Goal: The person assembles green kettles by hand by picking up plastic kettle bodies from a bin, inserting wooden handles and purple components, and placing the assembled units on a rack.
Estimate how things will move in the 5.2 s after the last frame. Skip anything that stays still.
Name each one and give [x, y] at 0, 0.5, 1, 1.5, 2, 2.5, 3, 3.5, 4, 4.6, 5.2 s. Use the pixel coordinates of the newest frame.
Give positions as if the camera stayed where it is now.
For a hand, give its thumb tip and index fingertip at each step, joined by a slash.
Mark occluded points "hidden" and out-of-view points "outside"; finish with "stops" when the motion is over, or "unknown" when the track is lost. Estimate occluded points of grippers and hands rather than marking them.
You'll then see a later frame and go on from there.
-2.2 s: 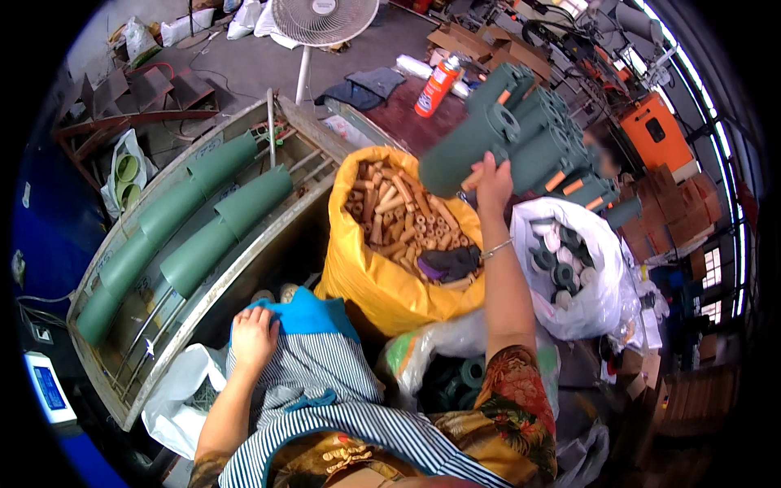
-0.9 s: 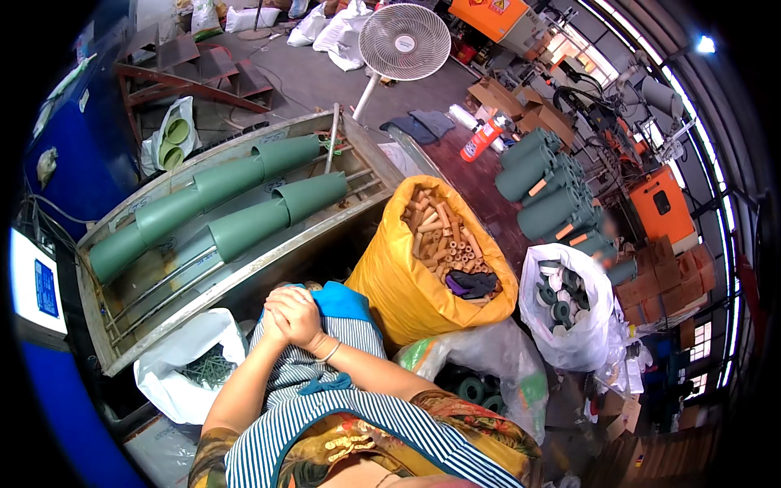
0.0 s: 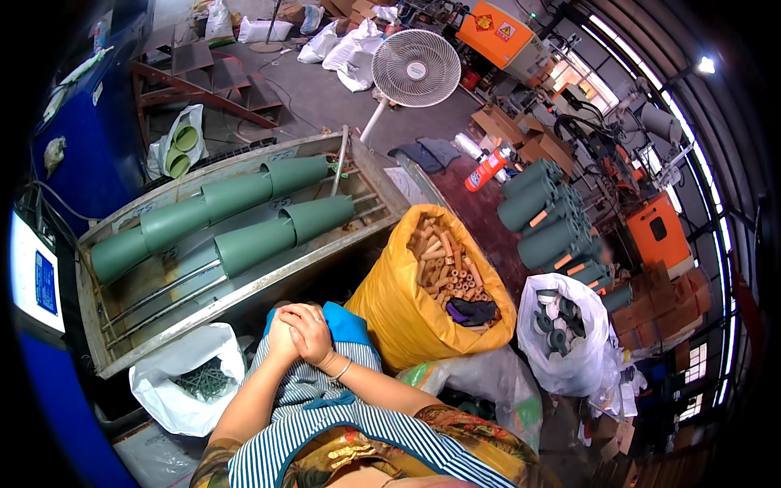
left hand: [306, 328]/[305, 318] [307, 330]/[306, 320] [308, 331]/[307, 322] [308, 331]/[307, 322] [308, 331]/[306, 324] [309, 333]/[307, 325] [310, 333]/[308, 327] [316, 332]/[315, 325] [171, 404]/[169, 400] [181, 467]/[179, 476] outside/[176, 485]

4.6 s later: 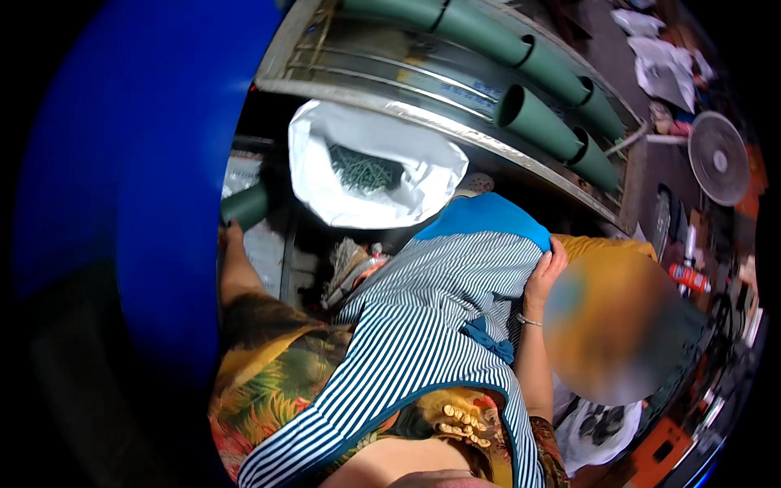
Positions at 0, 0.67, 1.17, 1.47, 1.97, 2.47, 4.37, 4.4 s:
green plastic kettle body: [245, 206] [255, 206] [381, 156] [393, 164] [381, 168] [447, 76] [474, 86] [474, 86]
green plastic kettle body: [603, 113] [603, 113] [603, 113] [603, 113] [603, 113] [603, 113] [635, 103] [636, 101]
left hand: [231, 213]/[219, 219] [205, 232]/[210, 228] [305, 146]/[322, 140] [327, 151]/[343, 148] [317, 153]/[338, 144] [379, 43]/[371, 39] [592, 91]/[597, 95] [593, 89]/[598, 94]
right hand: [548, 252]/[553, 240] [457, 227]/[458, 208] [395, 221]/[412, 169] [408, 217]/[418, 186] [416, 212]/[411, 179] [528, 209]/[549, 186] [545, 284]/[550, 278] [544, 284]/[550, 277]

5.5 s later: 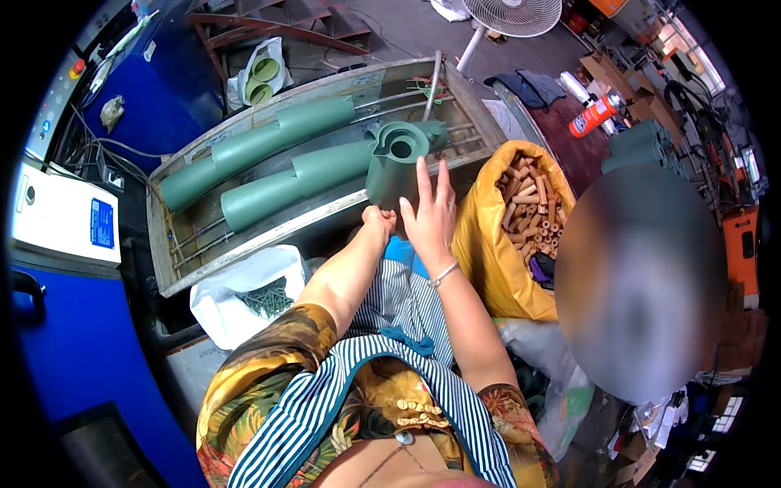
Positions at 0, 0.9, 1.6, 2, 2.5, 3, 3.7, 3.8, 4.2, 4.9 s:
green plastic kettle body: [394, 165] [397, 176] [399, 181] [484, 210] [458, 203] [486, 176] [433, 229] [426, 247] [423, 279] [423, 281]
purple and black cloth: [543, 270] [571, 282] [549, 230] [442, 180] [457, 160] [442, 245] [506, 247] [480, 276] [486, 284] [560, 273]
left hand: [379, 204]/[381, 202] [416, 136]/[411, 119] [404, 153]/[407, 132] [400, 194]/[412, 159] [436, 238]/[433, 218] [404, 192]/[405, 182] [349, 192]/[355, 189] [350, 198]/[360, 197] [377, 207]/[383, 208] [340, 226]/[361, 263]
right hand: [406, 202]/[425, 161] [538, 258]/[545, 251] [568, 223]/[556, 221] [420, 192]/[431, 175] [435, 207]/[452, 176] [467, 215]/[440, 187] [494, 260]/[506, 243] [465, 299]/[485, 274] [492, 296]/[482, 277] [503, 232]/[507, 225]

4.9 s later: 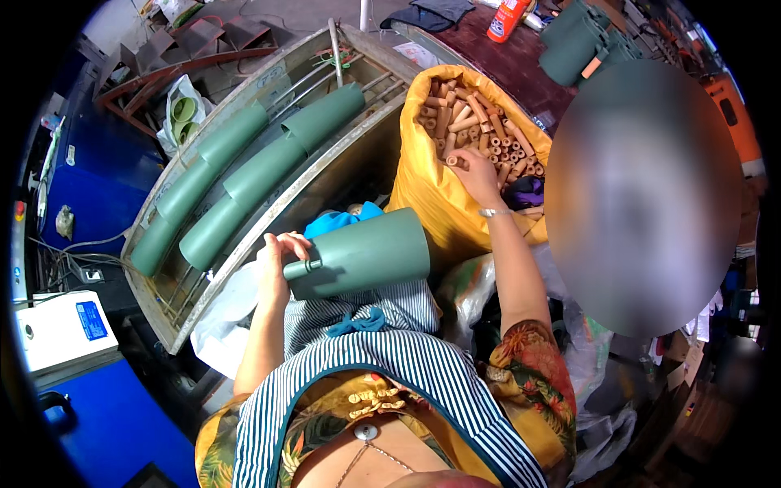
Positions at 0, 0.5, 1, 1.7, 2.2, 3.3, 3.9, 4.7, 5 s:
green plastic kettle body: [360, 254] [368, 262] [389, 266] [371, 264] [374, 261] [303, 260] [301, 301] [401, 246] [389, 256]
wooden handle: [454, 161] [353, 270] [340, 264] [325, 257] [330, 244] [257, 249] [298, 238] [357, 311] [339, 297]
green ring-shaped kettle base: hidden hidden hidden hidden hidden [367, 230] [360, 308] hidden hidden
left hand: [263, 232]/[303, 257] [285, 226]/[323, 263] [283, 252]/[308, 282] [307, 268]/[299, 251] [308, 255]/[303, 239] [238, 274]/[234, 263] [272, 241]/[286, 247] [331, 283]/[340, 264] [333, 272]/[348, 261]
right hand: [449, 167]/[451, 158] [357, 277]/[352, 258] [319, 306]/[328, 291] [488, 339]/[496, 328] [465, 333]/[472, 325] [380, 243]/[379, 209] [370, 372]/[345, 334] [499, 200]/[500, 199] [603, 175]/[602, 178]

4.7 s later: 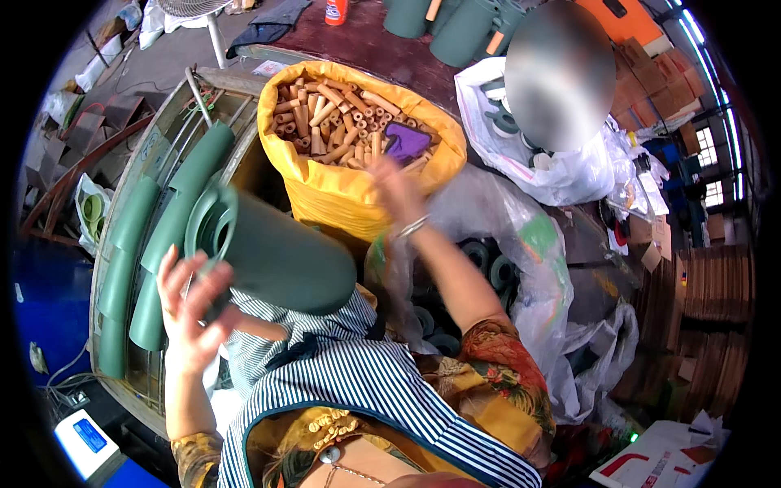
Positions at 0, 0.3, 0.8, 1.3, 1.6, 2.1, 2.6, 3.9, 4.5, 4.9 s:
green plastic kettle body: [271, 250] [274, 265] [269, 273] [253, 299] [245, 316] [248, 317] [247, 310] [375, 92] [452, 30] [457, 26]
wooden handle: [257, 326] [246, 320] hidden hidden hidden hidden hidden [431, 120] [472, 46] [483, 28]
green and white kettle lid: hidden hidden [502, 123] [235, 296] [214, 330] [214, 335] [222, 315] [402, 23] [479, 2] outside
left hand: [229, 310]/[219, 289] [233, 299]/[238, 284] [244, 285]/[230, 275] [262, 312]/[238, 307] [258, 319]/[236, 313] [264, 317]/[240, 312] [261, 314]/[237, 310] [222, 271]/[224, 262] [235, 269]/[236, 263] [229, 276]/[228, 270]
right hand: [374, 168]/[378, 166] [485, 101]/[486, 104] [518, 115]/[520, 117] [313, 232]/[298, 196] [307, 286]/[229, 272] [317, 300]/[238, 276] [303, 351]/[253, 267] [445, 84]/[448, 84] [480, 29]/[499, 32] [483, 30]/[501, 34]

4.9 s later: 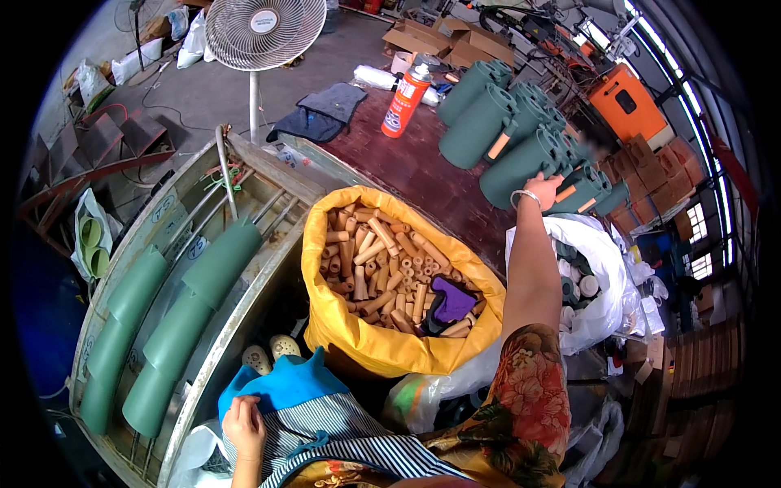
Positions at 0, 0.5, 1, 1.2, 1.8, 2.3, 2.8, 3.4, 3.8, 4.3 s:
right hand: [542, 172]/[556, 178] [447, 223]/[450, 218] [278, 422]/[275, 412] [270, 422]/[266, 414] [263, 418]/[265, 412] [277, 413]/[284, 412] [282, 404]/[281, 400] [288, 401]/[285, 397] [288, 400]/[284, 395] [291, 396]/[287, 389]

